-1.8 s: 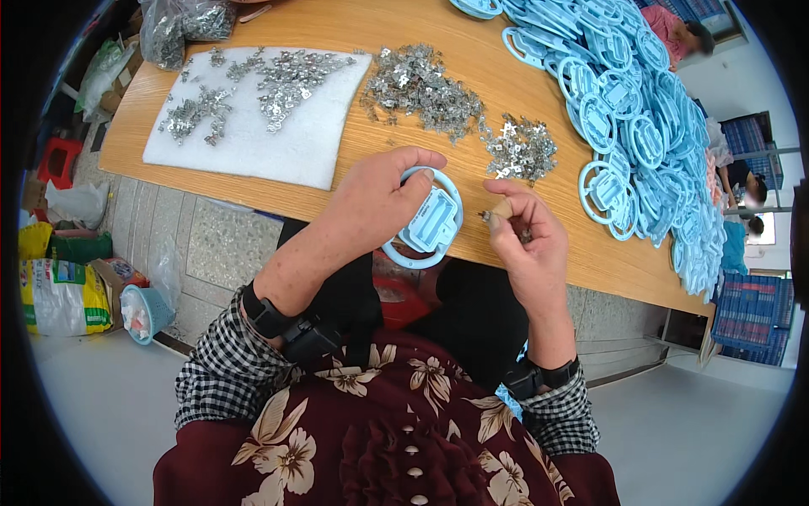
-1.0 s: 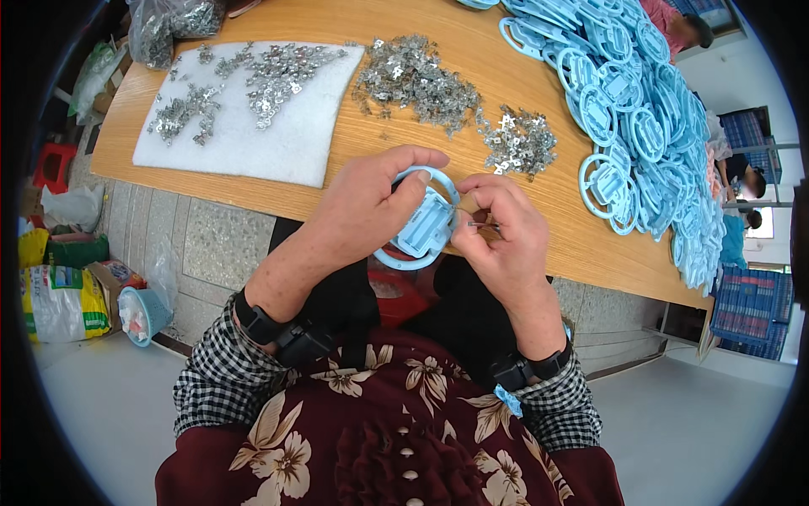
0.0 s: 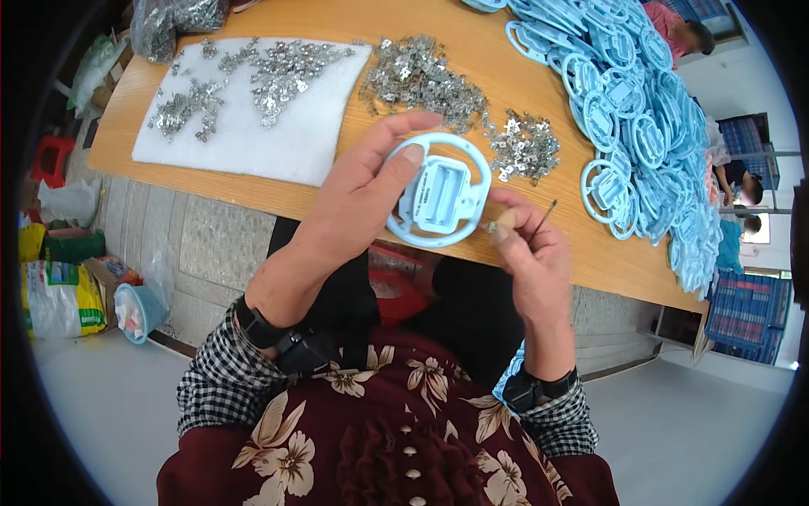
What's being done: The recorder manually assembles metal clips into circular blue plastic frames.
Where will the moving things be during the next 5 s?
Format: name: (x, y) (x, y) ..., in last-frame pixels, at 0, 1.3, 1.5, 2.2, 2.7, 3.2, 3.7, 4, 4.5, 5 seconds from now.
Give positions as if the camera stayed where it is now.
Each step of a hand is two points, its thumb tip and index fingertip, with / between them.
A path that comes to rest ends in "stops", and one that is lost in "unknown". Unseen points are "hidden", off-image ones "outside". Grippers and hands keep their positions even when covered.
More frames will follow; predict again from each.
circular blue plastic frame: (437, 190) (403, 130) (426, 161) (380, 271) (410, 258) (416, 249) (419, 221) (419, 222) stops
thin metal pick tool: (542, 221) (520, 246) (524, 204) (455, 219) (513, 217) (511, 199) (490, 227) (464, 222) (461, 214) (513, 212)
left hand: (421, 152)/(435, 121) (370, 142)/(363, 116) (379, 178)/(378, 140) (395, 226)/(407, 219) (435, 217)/(431, 225) (439, 212)/(435, 212) (419, 174)/(423, 173) (421, 176)/(425, 176) (427, 178)/(429, 178) (415, 184)/(430, 173)
right hand: (496, 230)/(498, 227) (491, 220)/(494, 204) (479, 199)/(466, 182) (451, 208)/(453, 192) (461, 213)/(461, 204) (472, 210)/(468, 215) (460, 216)/(468, 209) (451, 217)/(462, 211) (459, 220)/(462, 208) (474, 216)/(462, 211)

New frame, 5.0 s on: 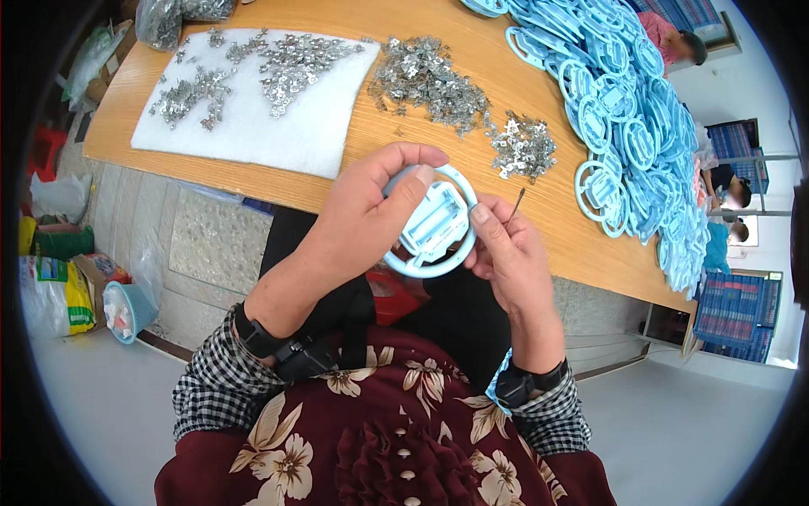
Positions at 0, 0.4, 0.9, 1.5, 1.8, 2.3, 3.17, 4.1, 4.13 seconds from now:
circular blue plastic frame: (430, 220) (435, 248) (407, 222) (414, 228) (442, 240) (356, 241) (377, 243) (409, 257) (408, 256)
thin metal pick tool: (516, 207) (524, 220) (531, 223) (537, 218) (540, 215) (434, 125) (525, 176) hidden hidden
left hand: (426, 178)/(438, 168) (441, 235)/(462, 189) (406, 186)/(453, 203) (408, 195)/(444, 225) (432, 205)/(443, 187) (334, 190)/(358, 179) (360, 195)/(387, 184) (403, 206)/(425, 206) (403, 206)/(425, 206)
right hand: (479, 210)/(466, 207) (477, 224)/(462, 231) (473, 223)/(473, 193) (453, 210)/(448, 202) (486, 215)/(475, 212) (420, 128)/(427, 117) (515, 176)/(518, 165) (504, 163)/(508, 151) (508, 166)/(511, 155)

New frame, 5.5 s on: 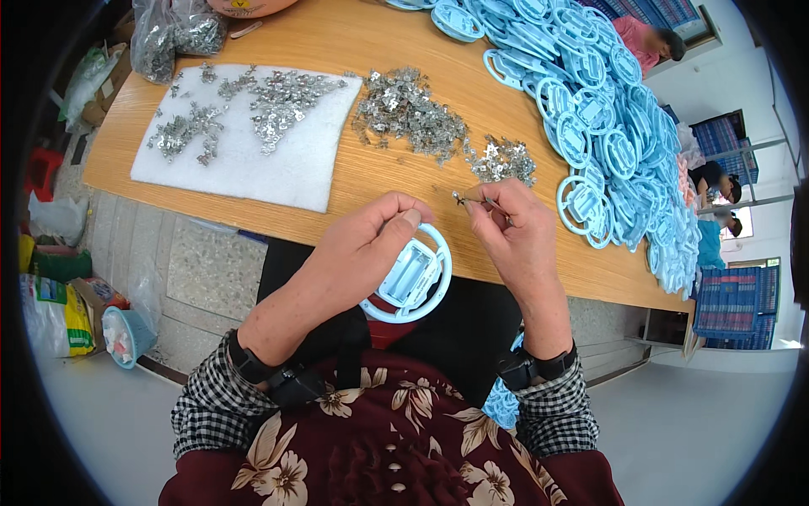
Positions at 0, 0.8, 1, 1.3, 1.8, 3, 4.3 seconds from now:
circular blue plastic frame: (407, 273) (418, 256) (397, 244) (323, 223) (318, 228) (396, 258) (399, 245)
thin metal pick tool: (487, 205) (507, 227) (499, 214) (378, 140) hidden (478, 196) (461, 228)
small flat metal clip: hidden hidden hidden hidden (314, 113) (418, 196) (424, 219)
left hand: (409, 219)/(424, 224) (401, 210)/(421, 197) (371, 199)/(388, 195) (294, 180)/(317, 174) (292, 184)/(314, 180) (400, 195)/(395, 216) (389, 188)/(402, 187)
right hand: (472, 209)/(478, 200) (462, 230)/(450, 242) (450, 219)/(437, 228) (356, 151)/(366, 142) (319, 121)/(329, 119) (432, 210)/(433, 209) (430, 229)/(437, 222)

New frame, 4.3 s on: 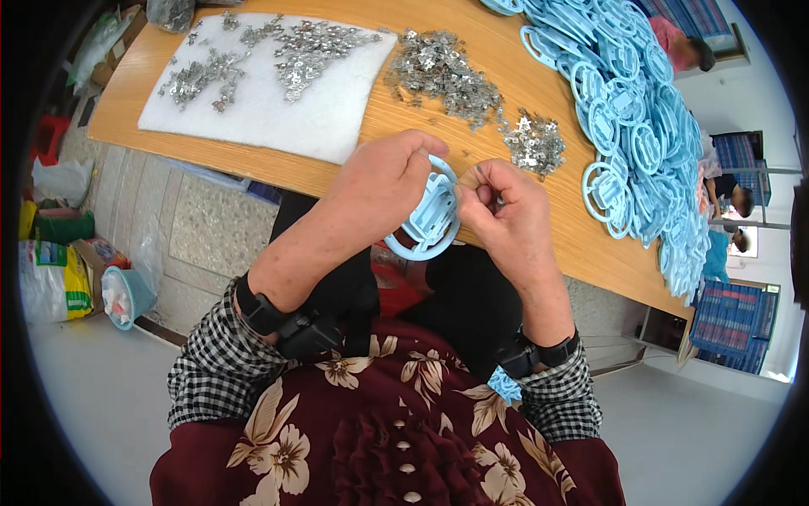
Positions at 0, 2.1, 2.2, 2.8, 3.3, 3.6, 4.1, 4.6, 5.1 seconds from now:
circular blue plastic frame: (425, 210) (434, 215) (435, 215) (450, 218) (447, 210) (442, 201) (451, 195) (466, 255) (441, 224)
thin metal pick tool: (492, 199) hidden hidden (507, 185) (538, 192) (510, 202) (521, 209) (530, 215) (520, 177)
left hand: (421, 148)/(432, 150) (427, 152)/(432, 155) (428, 152)/(433, 157) (435, 165)/(462, 159) (454, 191)/(474, 186) (456, 185)/(481, 194) (454, 177)/(468, 173) (469, 210)/(475, 208) (434, 174)/(446, 175)
right hand: (459, 196)/(467, 189) (496, 212)/(461, 168) (497, 212)/(461, 169) (503, 197)/(490, 215) (520, 203)/(501, 203) (476, 200)/(481, 201) (476, 254)/(507, 230) (511, 238)/(497, 223) (500, 173)/(507, 168)

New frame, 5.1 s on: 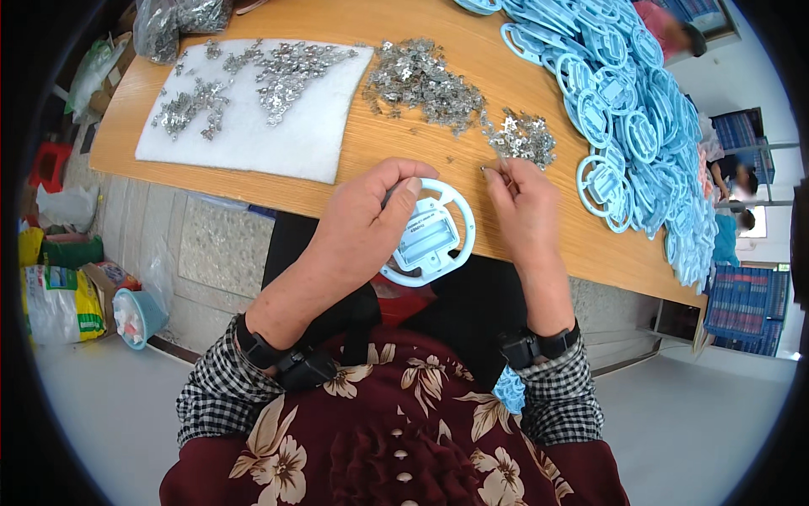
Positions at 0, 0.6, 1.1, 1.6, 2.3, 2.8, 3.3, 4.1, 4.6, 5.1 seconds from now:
circular blue plastic frame: (426, 233) (442, 248) (441, 233) (435, 224) (436, 225) (438, 224) (449, 237) (417, 203) (413, 208) (414, 195)
thin metal pick tool: (508, 178) (516, 200) (519, 191) (500, 197) (492, 214) (495, 208) (497, 201) (472, 198) (450, 198) (491, 208)
small metal spring clip: (484, 170) (471, 202) (471, 194) (465, 205) hidden hidden hidden hidden hidden hidden
left hand: (414, 184)/(429, 183) (456, 196)/(449, 207) (447, 189)/(450, 193) (423, 183)/(433, 180) (422, 183)/(430, 181) (422, 183)/(429, 180) (432, 199)/(449, 179) (428, 185)/(460, 182) (417, 187)/(454, 196) (428, 183)/(459, 170)
right hand: (487, 176)/(494, 170) (478, 210)/(484, 202) (489, 204)/(489, 209) (470, 213)/(475, 209) (491, 230)/(489, 217) (487, 229)/(477, 207) (495, 222)/(474, 220) (479, 218)/(475, 200) (463, 221)/(455, 197) (457, 244)/(450, 216)

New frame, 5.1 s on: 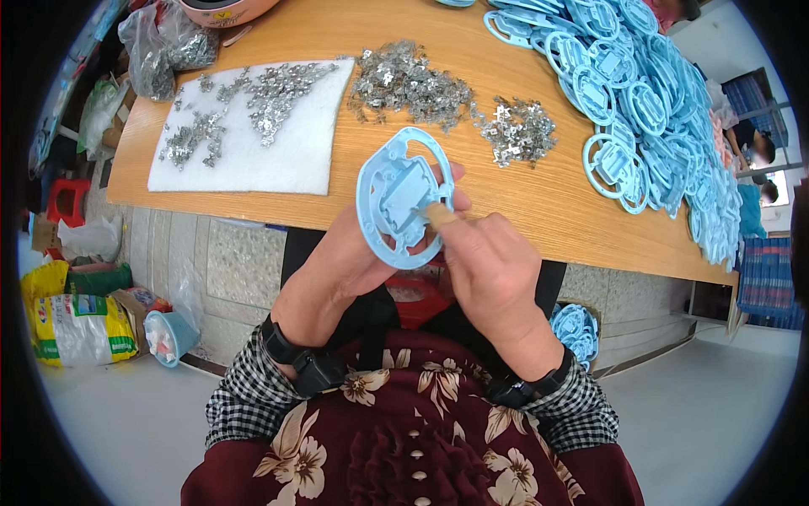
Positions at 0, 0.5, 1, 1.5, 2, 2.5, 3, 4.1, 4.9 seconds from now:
circular blue plastic frame: (404, 197) (431, 239) (512, 266) (585, 342) (567, 402) hidden hidden hidden hidden
thin metal pick tool: (483, 202) (526, 208) (574, 248) (619, 340) (588, 404) hidden hidden hidden hidden
bunch of circular blue plastic frames: hidden hidden hidden hidden hidden hidden outside (518, 29) (460, 10)
left hand: (413, 184)/(450, 167) (433, 188)/(489, 188) (505, 244)/(523, 244) (519, 273)/(523, 275) (513, 279)/(516, 279) (530, 301)/(536, 293) (527, 101)/(517, 91) (531, 88)/(544, 55) (496, 36)/(475, 4)
right hand: (456, 242)/(441, 214) (499, 226)/(485, 228) (544, 264)/(542, 269) (602, 342)/(598, 353) (578, 403)/(580, 412) (553, 389)/(554, 394) (629, 300)/(626, 291) (597, 214)/(620, 184) (600, 212)/(623, 185)

